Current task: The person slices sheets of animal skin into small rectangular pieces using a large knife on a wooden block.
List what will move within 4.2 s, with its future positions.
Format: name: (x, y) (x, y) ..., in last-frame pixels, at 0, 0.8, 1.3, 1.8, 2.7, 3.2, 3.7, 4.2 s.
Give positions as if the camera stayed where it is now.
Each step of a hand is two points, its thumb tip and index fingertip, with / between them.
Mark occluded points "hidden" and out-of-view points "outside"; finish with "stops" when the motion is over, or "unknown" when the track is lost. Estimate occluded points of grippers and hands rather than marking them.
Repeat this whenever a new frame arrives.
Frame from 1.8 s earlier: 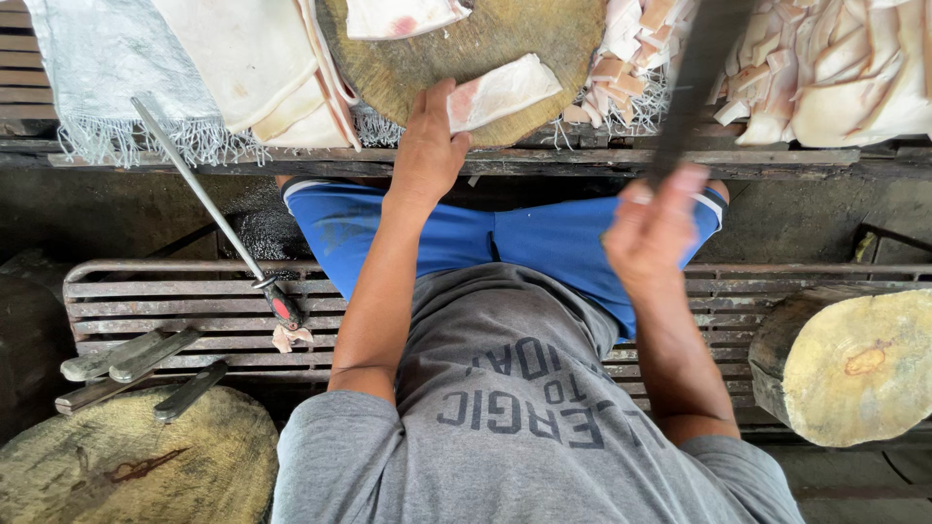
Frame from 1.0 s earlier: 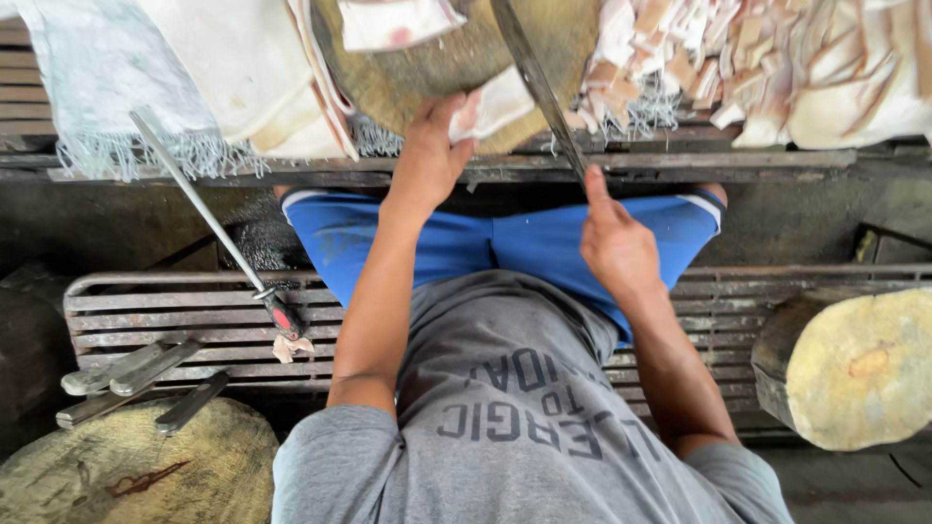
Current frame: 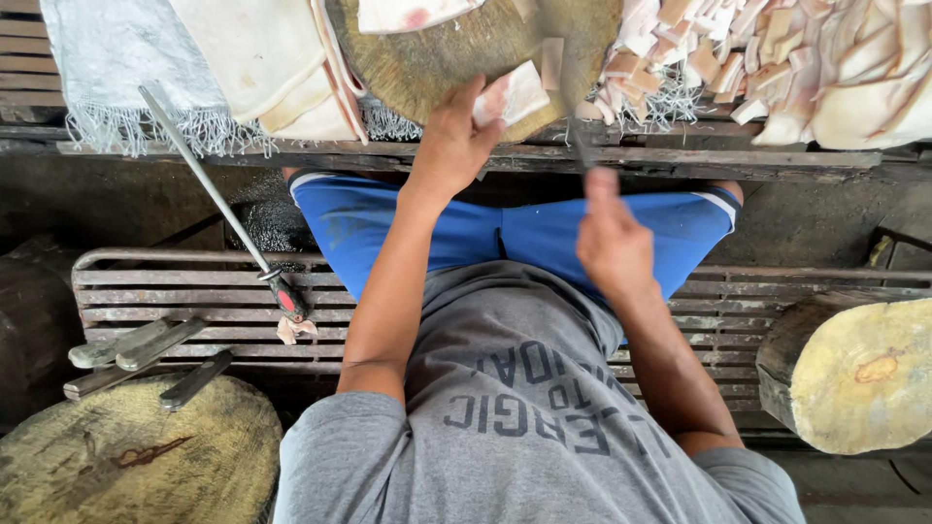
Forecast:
large long-bladed knife: (564, 95) (553, 95) (532, 102) (510, 100) outside (648, 72) (759, 83) (736, 85)
pale skin strip with a pink end: (508, 98) (490, 115) (493, 107) (492, 106) hidden hidden hidden hidden
pale skin strip with a red spot: (415, 12) (415, 12) (415, 12) (415, 12) outside (533, 97) (529, 93) (516, 95)
left hand: (497, 127)/(480, 83) (481, 117)/(465, 108) (481, 112)/(471, 99) (481, 122)/(465, 99) (432, 36)/outside (527, 96)/(520, 62) (493, 137)/(492, 77) (495, 133)/(484, 73)
right hand: (595, 214)/(600, 166) (604, 223)/(608, 176) (588, 223)/(587, 179) (582, 226)/(577, 182) (732, 62)/(756, 6) (636, 187)/(668, 133) (670, 199)/(726, 171) (675, 205)/(729, 170)

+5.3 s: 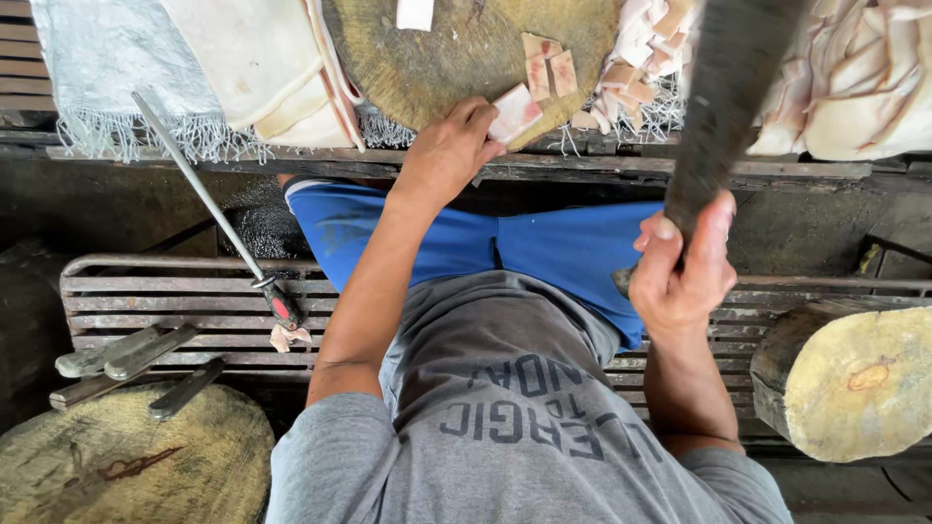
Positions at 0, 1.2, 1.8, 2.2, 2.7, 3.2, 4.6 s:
large long-bladed knife: (728, 102) (530, 131) (748, 46) (632, 99) (740, 113) (697, 107) (540, 111)
pale skin strip with a pointed end: (415, 12) (415, 12) outside (508, 113) (505, 116) (506, 105) (487, 116)
left hand: (502, 152)/(490, 115) (430, 59)/(416, 40) (456, 14)/outside (495, 122)/(493, 99) (481, 123)/(476, 99) (487, 118)/(484, 94) (463, 123)/(447, 105)
right hand: (663, 234)/(709, 200) (605, 257)/(610, 214) (710, 146)/(754, 89) (626, 206)/(653, 154) (645, 230)/(693, 202) (652, 226)/(693, 194) (588, 232)/(602, 182)

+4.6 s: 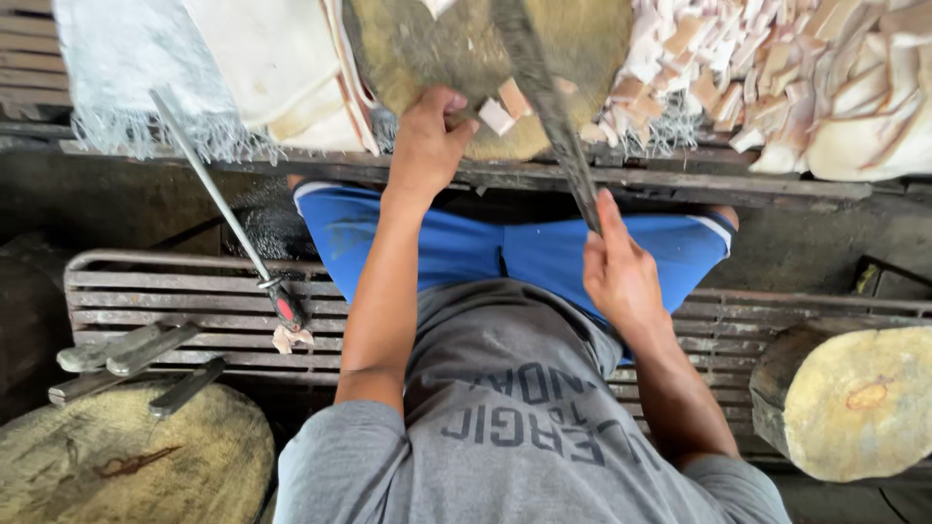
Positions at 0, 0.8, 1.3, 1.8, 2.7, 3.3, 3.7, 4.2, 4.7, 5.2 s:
large long-bladed knife: (550, 114) (733, 20) (620, 87) (629, 89) (589, 102) (712, 29) (715, 62) (613, 99) (546, 97) (537, 91)
short tapered skin strip: hidden outside (542, 108) (532, 107) (508, 111) hidden hidden hidden hidden hidden
rectangular white skin strip: hidden hidden hidden hidden hidden outside outside (528, 117) (517, 123) (514, 115)
left hand: (473, 123)/(457, 105) outside (524, 131)/(529, 104) (509, 135)/(508, 97) (494, 126)/(488, 99) outside outside (511, 122)/(511, 97) (495, 117)/(492, 98) (495, 117)/(491, 104)
right hand: (593, 235)/(609, 186) (701, 153)/(735, 112) (620, 205)/(646, 160) (622, 218)/(635, 195) (618, 236)/(636, 192) (700, 152)/(727, 103) (681, 171)/(723, 118) (622, 211)/(645, 164) (593, 231)/(597, 181) (591, 224)/(600, 175)

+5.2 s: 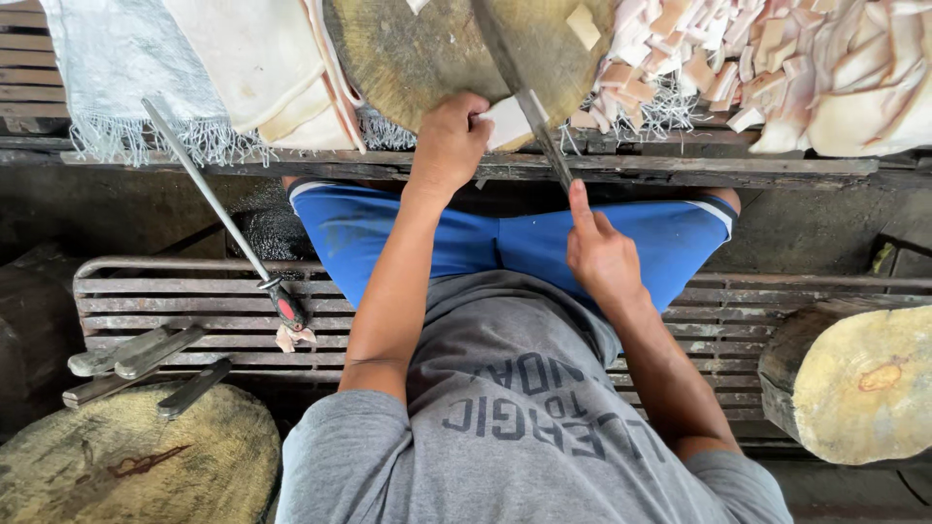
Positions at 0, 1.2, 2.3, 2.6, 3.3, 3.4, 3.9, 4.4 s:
large long-bladed knife: (524, 96) (519, 113) (693, 55) (620, 81) (563, 84) (541, 97) (530, 102) (522, 105)
wide pale skin strip: (417, 4) (417, 4) outside (496, 10) (520, 114) (512, 129) (507, 121) (504, 122)
left hand: (485, 123)/(481, 110) (467, 114)/(459, 99) (455, 18)/outside (477, 60)/(465, 13) (490, 157)/(488, 114) (490, 154)/(488, 114) (499, 152)/(488, 118) (498, 153)/(488, 119)
right hand: (586, 226)/(591, 177) (585, 234)/(591, 188) (672, 168)/(706, 118) (619, 194)/(644, 145) (606, 219)/(617, 175) (598, 222)/(604, 171) (590, 223)/(592, 176) (586, 231)/(584, 186)

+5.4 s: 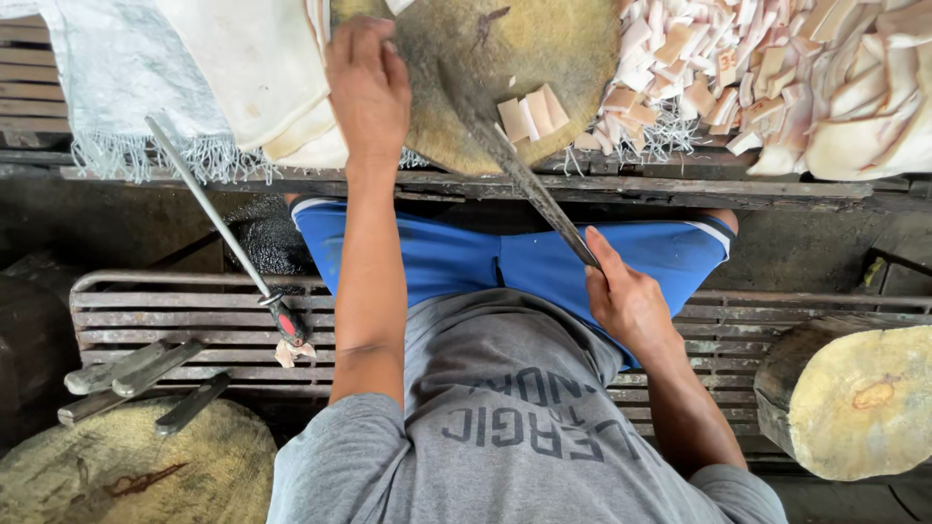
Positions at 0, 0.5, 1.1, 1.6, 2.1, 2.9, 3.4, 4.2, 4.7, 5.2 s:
large long-bladed knife: (510, 160) (735, 47) (597, 105) (529, 106) (559, 110) (535, 122) (580, 123) (533, 134) (572, 102) (567, 67)
rectangular white skin strip: (399, 4) outside (506, 124) (501, 124) (497, 125) (492, 141) (500, 147) (493, 143) (572, 62) hidden
left hand: (389, 53)/(390, 28) outside (493, 135)/(486, 109) (480, 124)/(478, 111) (470, 129)/(467, 121) (469, 129)/(464, 126) (491, 153)/(502, 111) (499, 167)/(475, 148) (469, 133)/(452, 135) (259, 82)/(204, 103)
right hand: (593, 270)/(598, 229) (714, 141)/(751, 95) (612, 220)/(636, 173) (584, 238)/(586, 188) (598, 234)/(618, 198) (591, 241)/(598, 198) (607, 257)/(621, 214) (583, 251)/(591, 209) (626, 222)/(649, 178) (575, 180)/(596, 129)

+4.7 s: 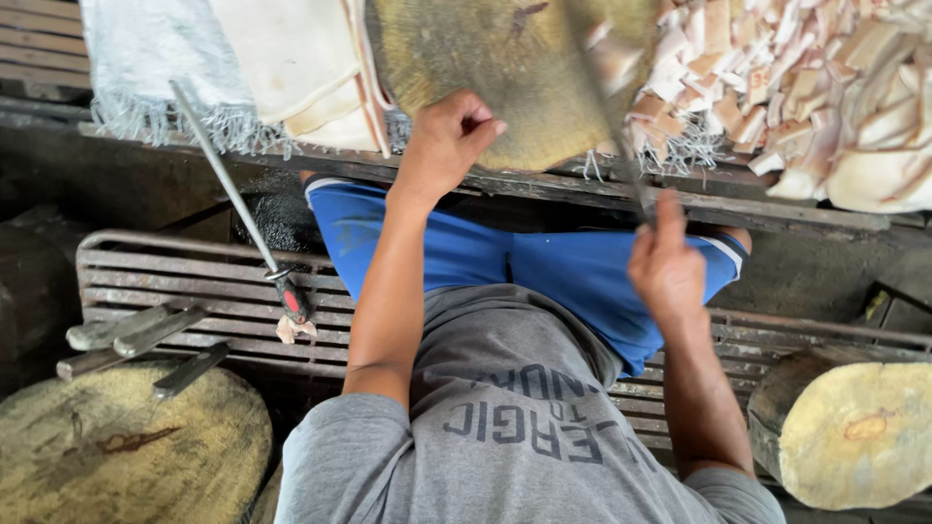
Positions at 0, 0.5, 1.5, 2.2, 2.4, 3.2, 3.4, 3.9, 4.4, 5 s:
large long-bladed knife: (604, 102) (604, 66) (609, 80) (773, 118) (582, 101) (614, 113) (733, 131) (762, 147) (733, 142) (588, 125)
skin strip with pink stamp marks: hidden hidden hidden (550, 108) (542, 115) (541, 114) (539, 110) (540, 109) (534, 120) (523, 124)
left hand: (500, 123)/(482, 124) (289, 52)/(231, 69) outside (522, 138)/(530, 96) (521, 141)/(524, 102) (521, 151)/(517, 117) (530, 144)/(517, 111) (526, 142)/(512, 118) (532, 158)/(509, 123) (493, 146)/(487, 129)
right hand: (646, 229)/(674, 186) (600, 181)/(627, 132) (596, 195)/(616, 157) (682, 240)/(746, 218) (609, 237)/(618, 190) (631, 235)/(648, 191) (687, 244)/(734, 212) (655, 252)/(695, 230) (679, 258)/(722, 218) (621, 260)/(636, 217)

